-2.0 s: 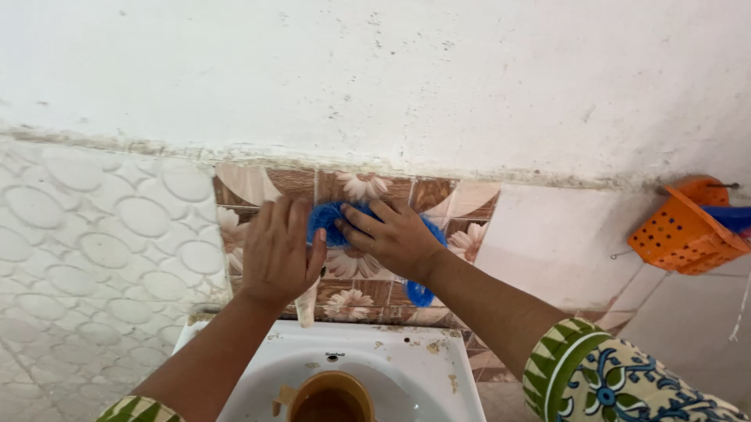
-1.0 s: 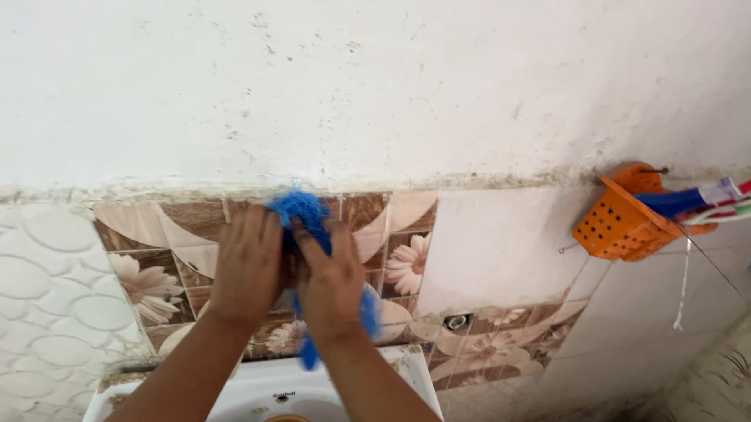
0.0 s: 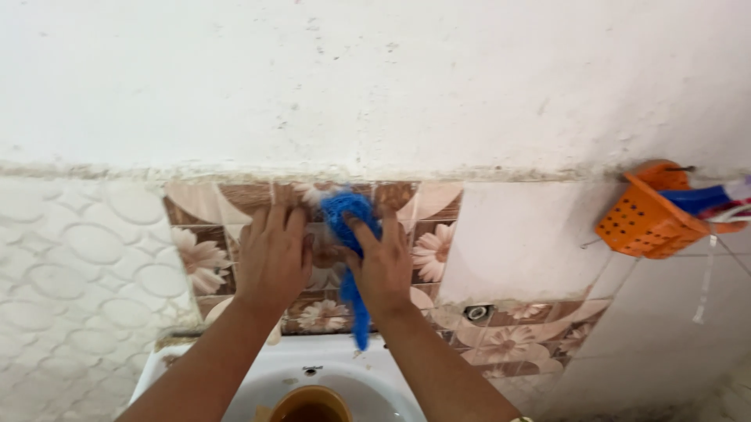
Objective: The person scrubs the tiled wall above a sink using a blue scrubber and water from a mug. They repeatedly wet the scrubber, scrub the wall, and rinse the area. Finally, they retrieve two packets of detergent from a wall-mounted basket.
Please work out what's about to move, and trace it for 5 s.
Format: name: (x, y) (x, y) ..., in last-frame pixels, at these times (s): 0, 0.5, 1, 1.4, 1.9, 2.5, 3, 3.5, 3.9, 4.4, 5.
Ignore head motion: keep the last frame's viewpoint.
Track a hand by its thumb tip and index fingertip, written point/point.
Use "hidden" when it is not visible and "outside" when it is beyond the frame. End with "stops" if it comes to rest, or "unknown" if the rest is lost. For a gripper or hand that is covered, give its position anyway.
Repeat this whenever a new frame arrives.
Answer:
blue mesh scrubber: (351, 229) (449, 199) (412, 210) (491, 205) (468, 219) (413, 228) (398, 245) (398, 249) (393, 252) (410, 246) (450, 252)
left hand: (305, 242)/(299, 220) (364, 223)/(381, 195) (363, 226)/(373, 201) (378, 237)/(380, 201) (386, 237)/(382, 208) (385, 243)/(383, 209) (364, 235)/(379, 210) (361, 240)/(376, 211) (362, 251)/(379, 216) (361, 261)/(376, 219) (370, 261)/(372, 223)
right hand: (346, 246)/(347, 214) (439, 211)/(446, 195) (428, 216)/(441, 201) (479, 218)/(487, 204) (461, 235)/(469, 218) (429, 248)/(412, 231) (410, 260)/(402, 253) (401, 261)/(390, 255) (409, 270)/(403, 255) (421, 259)/(416, 255) (451, 266)/(450, 249)

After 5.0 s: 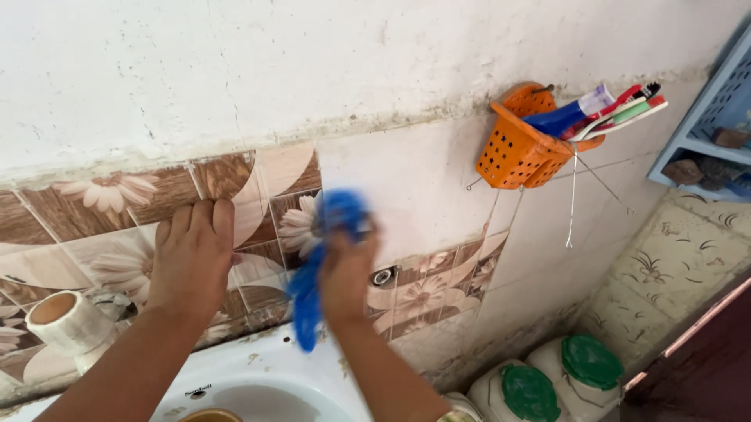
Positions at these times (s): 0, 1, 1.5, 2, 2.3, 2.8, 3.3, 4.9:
blue mesh scrubber: (334, 229) (352, 235) (352, 190) (389, 158) (345, 163) (380, 176) (407, 177) (407, 152)
left hand: (235, 259)/(223, 213) (240, 258)/(232, 217) (291, 211)/(304, 181) (306, 226)/(316, 176) (307, 223)/(321, 169) (309, 227)/(319, 174) (298, 227)/(313, 194) (266, 221)/(255, 214)
right hand: (338, 244)/(333, 225) (367, 218)/(388, 202) (355, 191)/(373, 159) (380, 189)/(379, 143) (370, 195)/(353, 155) (388, 204)/(376, 169) (396, 206)/(392, 163) (417, 162)/(419, 135)

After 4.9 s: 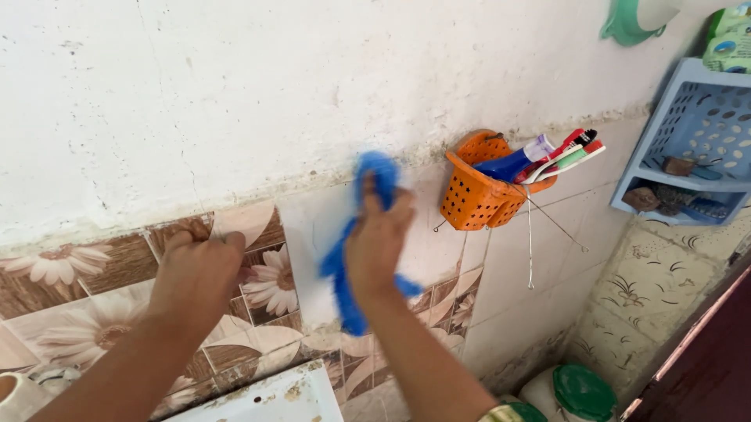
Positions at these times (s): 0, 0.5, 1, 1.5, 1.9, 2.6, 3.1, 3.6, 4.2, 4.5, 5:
blue mesh scrubber: (371, 199) (339, 219) (277, 235) (287, 231) (381, 227) (309, 261) (298, 269) (292, 286) (376, 253) (295, 269) (352, 259)
left hand: (237, 274)/(226, 267) (220, 266)/(227, 266) (224, 275)/(220, 269) (222, 270)/(227, 267) (224, 275)/(221, 273) (245, 286)/(245, 281) (249, 288)/(250, 284) (250, 294)/(253, 290) (240, 286)/(223, 288) (233, 286)/(220, 286) (241, 297)/(223, 289)
right hand: (380, 209)/(381, 184) (354, 228)/(348, 215) (309, 254)/(288, 238) (302, 247)/(290, 227) (390, 227)/(376, 205) (328, 278)/(306, 263) (316, 283)/(303, 266) (305, 297)/(302, 283) (367, 255)/(386, 232) (321, 278)/(311, 256) (352, 266)/(354, 250)

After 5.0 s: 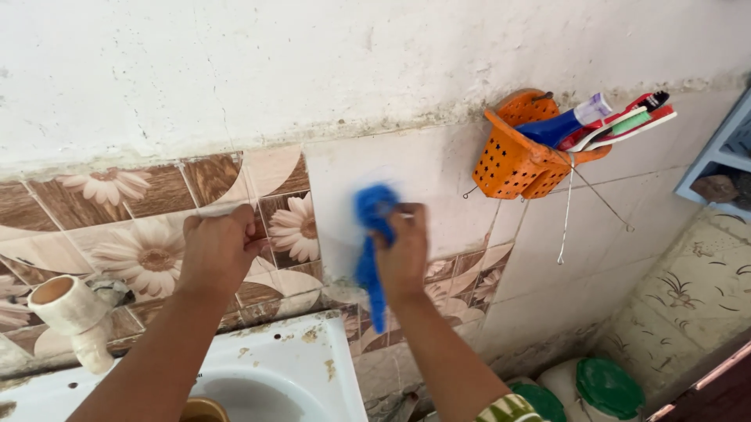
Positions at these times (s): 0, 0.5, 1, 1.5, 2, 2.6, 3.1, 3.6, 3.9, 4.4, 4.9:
blue mesh scrubber: (374, 220) (336, 218) (333, 207) (407, 217) (423, 210) (426, 184) (418, 166) (394, 169) (247, 192) (197, 200) (194, 205)
left hand: (264, 246)/(247, 236) (247, 247)/(231, 245) (245, 243)/(229, 242) (245, 239)/(228, 240) (259, 228)/(245, 233) (282, 212)/(269, 224) (266, 193)/(256, 212) (198, 192)/(189, 211) (185, 194)/(176, 214) (167, 205)/(160, 217) (129, 231)/(125, 234)
right hand: (373, 227)/(377, 211) (347, 236)/(335, 213) (331, 218)/(329, 204) (393, 220)/(408, 197) (416, 214)/(427, 187) (413, 200)/(421, 170) (412, 178)/(415, 134) (386, 170)/(390, 151) (272, 190)/(280, 162) (225, 220)/(197, 195) (227, 238)/(187, 204)

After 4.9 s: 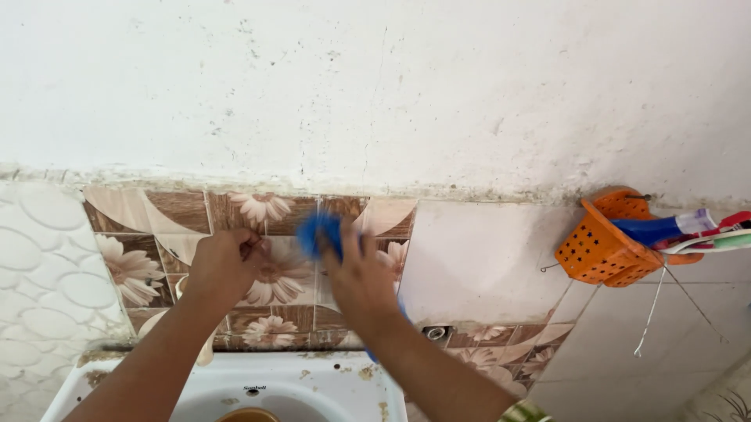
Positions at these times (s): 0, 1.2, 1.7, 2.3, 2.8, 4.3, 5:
blue mesh scrubber: (323, 238) (221, 246) (289, 252) (251, 261) (210, 286) (110, 220) (59, 223)
left hand: (264, 249)/(259, 250) (182, 280)/(170, 247) (184, 290)/(166, 236) (185, 236)/(190, 224) (156, 235)/(193, 230) (148, 244)/(121, 221) (95, 243)/(47, 208)
right hand: (341, 269)/(318, 237) (234, 274)/(229, 248) (294, 255)/(296, 230) (256, 240)/(266, 194) (219, 244)/(212, 221) (263, 241)/(251, 202) (261, 240)/(249, 204)

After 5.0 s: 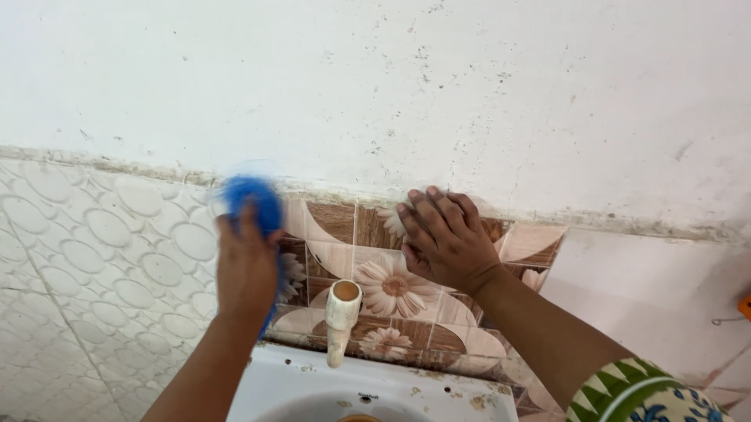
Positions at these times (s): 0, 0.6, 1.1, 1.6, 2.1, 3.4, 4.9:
blue mesh scrubber: (252, 211) (257, 230) (296, 251) (316, 258) (282, 263) (271, 270) (316, 264)
left hand: (273, 230)/(246, 198) (280, 251)/(250, 223) (290, 283)/(287, 247) (318, 281)/(312, 249) (290, 276)/(279, 251) (286, 270)/(268, 243) (304, 278)/(307, 256)

